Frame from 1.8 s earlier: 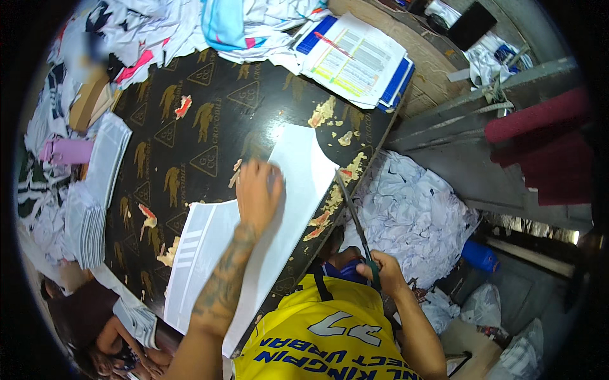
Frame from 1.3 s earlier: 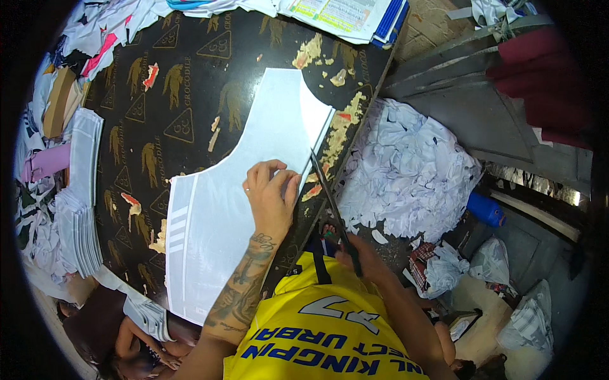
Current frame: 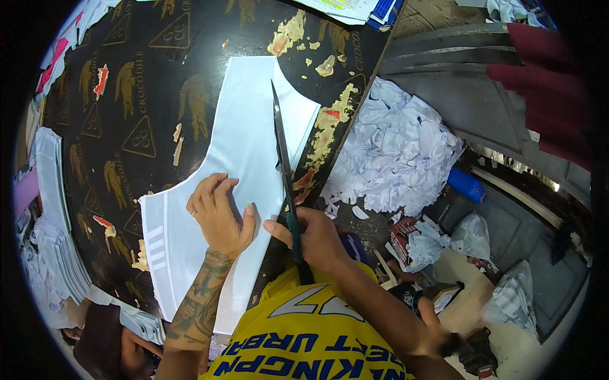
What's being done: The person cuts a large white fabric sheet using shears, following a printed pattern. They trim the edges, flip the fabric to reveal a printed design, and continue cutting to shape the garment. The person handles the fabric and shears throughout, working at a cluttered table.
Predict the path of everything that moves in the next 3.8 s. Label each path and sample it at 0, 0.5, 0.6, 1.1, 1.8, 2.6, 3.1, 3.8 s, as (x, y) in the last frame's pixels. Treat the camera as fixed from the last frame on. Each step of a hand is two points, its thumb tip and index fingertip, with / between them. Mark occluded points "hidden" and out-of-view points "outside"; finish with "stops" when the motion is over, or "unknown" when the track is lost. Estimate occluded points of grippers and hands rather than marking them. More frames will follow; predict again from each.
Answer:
large green-handled shears: (287, 180) (283, 153) (287, 141) outside (283, 57) (358, 57) (372, 67) (358, 118)
white jersey panel with faint stripes: (233, 195) (231, 185) (231, 190) (214, 245) (207, 246) (192, 249) (197, 247) (205, 251)
left hand: (250, 204)/(231, 181) (251, 205)/(234, 183) (247, 202)/(234, 185) (399, 130)/(389, 108) (197, 286)/(185, 304) (289, 142)/(278, 137) (240, 273)/(236, 277) (318, 174)/(300, 168)
right hand: (265, 224)/(284, 231) (262, 198)/(279, 206) (273, 188)/(290, 201) (348, 50)/(374, 56) (309, 84)/(324, 72) (394, 91)/(410, 71) (417, 86)/(419, 69) (406, 136)/(397, 110)

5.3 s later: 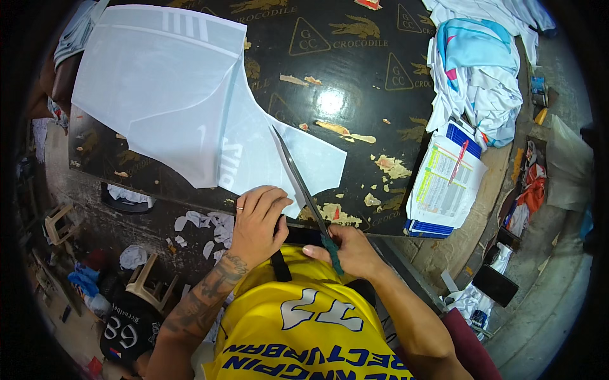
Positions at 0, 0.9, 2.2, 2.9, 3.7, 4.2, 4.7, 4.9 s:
large green-handled shears: (307, 199) (381, 180) (309, 193) (277, 166) (260, 142) (255, 153) (268, 160) (290, 186)
white jersey panel with faint stripes: (190, 104) (179, 97) (162, 80) (160, 89) (162, 77) (159, 69) (159, 73) (162, 76)
left hand: (281, 220)/(288, 201) (312, 200)/(309, 161) (200, 129)/(194, 126) (254, 154)/(256, 147) (217, 143)/(229, 131) (206, 122)/(219, 106) (215, 123)/(217, 97) (255, 168)/(241, 145)
right hand: (305, 252)/(329, 254) (399, 225)/(409, 221) (319, 249)/(333, 239) (267, 218)/(291, 223) (237, 196)/(265, 212) (241, 215)/(253, 212) (254, 224)/(268, 227) (270, 247)/(287, 253)

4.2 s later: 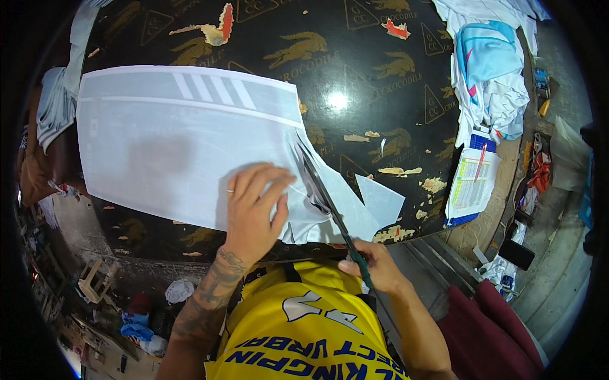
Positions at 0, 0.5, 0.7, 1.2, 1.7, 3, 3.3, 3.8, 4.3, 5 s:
large green-handled shears: (333, 209) (341, 209) (365, 226) (352, 213) (317, 187) (299, 163) (416, 183) (460, 177) (470, 196) (470, 196)
white jersey panel with faint stripes: (202, 147) (201, 151) (206, 152) (207, 153) (200, 150) (194, 149) (204, 141) (204, 141) (206, 149) (191, 132)
small angular white fabric piece: (381, 200) (381, 200) (381, 200) (381, 200) (381, 200) (381, 200) (381, 200) (381, 200) (376, 203) (335, 242)
narrow fabric trimming: hidden hidden hidden hidden hidden hidden (303, 111) (431, 234) hidden hidden
left hand: (282, 195)/(290, 176) (288, 191)/(284, 167) (334, 220)/(317, 204) (295, 218)/(294, 207) (299, 223)/(308, 211) (273, 209)/(282, 203) (314, 167)/(312, 149) (415, 209)/(428, 194) (273, 203)/(254, 201) (328, 255)/(316, 194)
right hand: (335, 262)/(337, 252) (343, 264)/(348, 258) (359, 277)/(367, 273) (346, 261)/(346, 250) (311, 234)/(321, 229) (281, 217)/(307, 225) (399, 209)/(406, 216) (450, 207)/(458, 204) (362, 179)/(364, 166) (324, 214)/(331, 209)

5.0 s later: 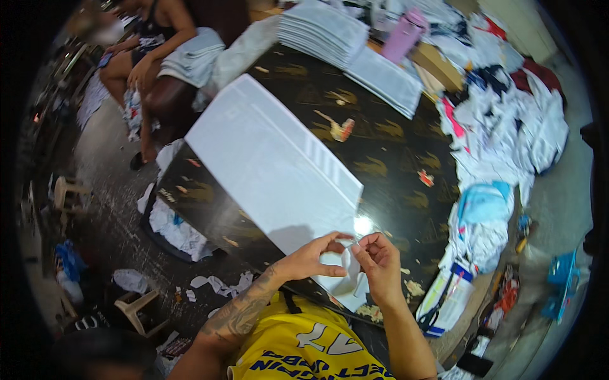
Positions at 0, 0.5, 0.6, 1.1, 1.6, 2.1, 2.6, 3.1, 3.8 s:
white jersey panel with faint stripes: (278, 176) (278, 176) (278, 176) (292, 193) (283, 206) (269, 185) (269, 185) (263, 172) (333, 13)
small angular white fabric piece: (353, 266) (273, 189) (270, 186) (270, 186) (270, 186) hidden hidden hidden hidden
left hand: (343, 275)/(348, 243) (263, 204)/(257, 202) (265, 208)/(248, 197) (330, 298)/(331, 282) (315, 302)/(310, 300) (235, 191)/(227, 179) (248, 266)/(243, 262) (207, 148)/(198, 144) outside
right hand: (353, 248)/(358, 248) (293, 165)/(304, 151) (302, 168)/(315, 154) (374, 287)/(382, 277) (378, 275)/(382, 271) (286, 141)/(299, 127) (334, 218)/(338, 225) (310, 149)/(322, 150) (369, 20)/(377, 22)

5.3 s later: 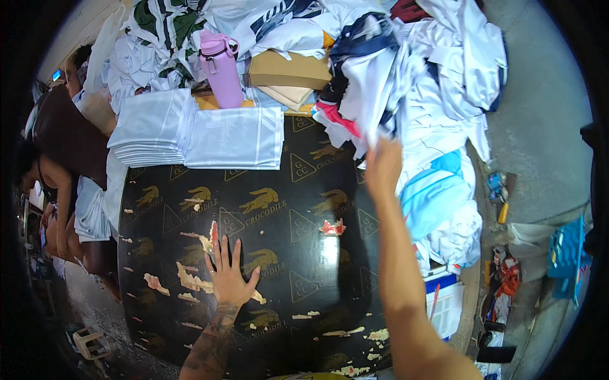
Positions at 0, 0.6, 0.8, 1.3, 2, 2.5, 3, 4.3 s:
large green-handled shears: (416, 336) (416, 336) (416, 336) (416, 336) (416, 336) (424, 321) (429, 311) (319, 375)
white sheet with navy ACAS 15 print: (373, 81) (271, 379) outside (129, 371) (224, 295) (229, 286) (229, 291) (238, 322)
left hand: (255, 272)/(237, 245) outside unknown
right hand: (369, 145)/(373, 143) outside outside (336, 368)/(305, 372) outside/(301, 360) (310, 271)/(327, 236) (422, 330)/(431, 324) outside

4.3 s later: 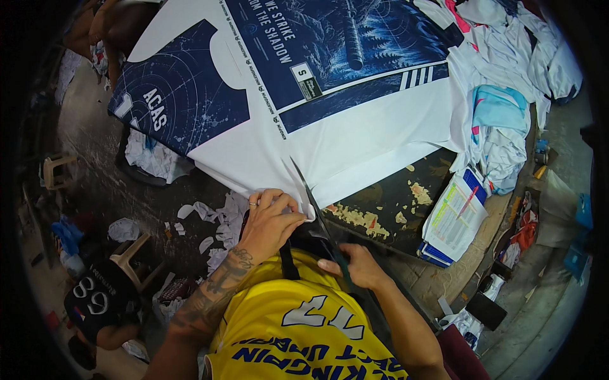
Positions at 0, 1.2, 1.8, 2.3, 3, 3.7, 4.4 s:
large green-handled shears: (322, 223) (259, 92) (235, 40) outside (447, 214) (451, 219) (456, 224)
white sheet with navy ACAS 15 print: (271, 100) (234, 95) (239, 116) (187, 95) (187, 95) (192, 179) (275, 108)
white fabric section with navy slogan print: hidden hidden hidden outside (370, 65) (498, 63) (489, 41)
left hand: (299, 224)/(300, 219) (290, 218)/(300, 215) (297, 220)/(303, 231) (190, 22)/(173, 10) (305, 139)/(298, 132) (175, 160)/(170, 163) (189, 79)/(181, 57)
right hand: (320, 267)/(336, 264) (246, 139)/(282, 154) (210, 61)/(244, 87) (200, 17)/(223, 31) (427, 229)/(434, 233) (509, 81)/(544, 74) (382, 223)/(413, 221)

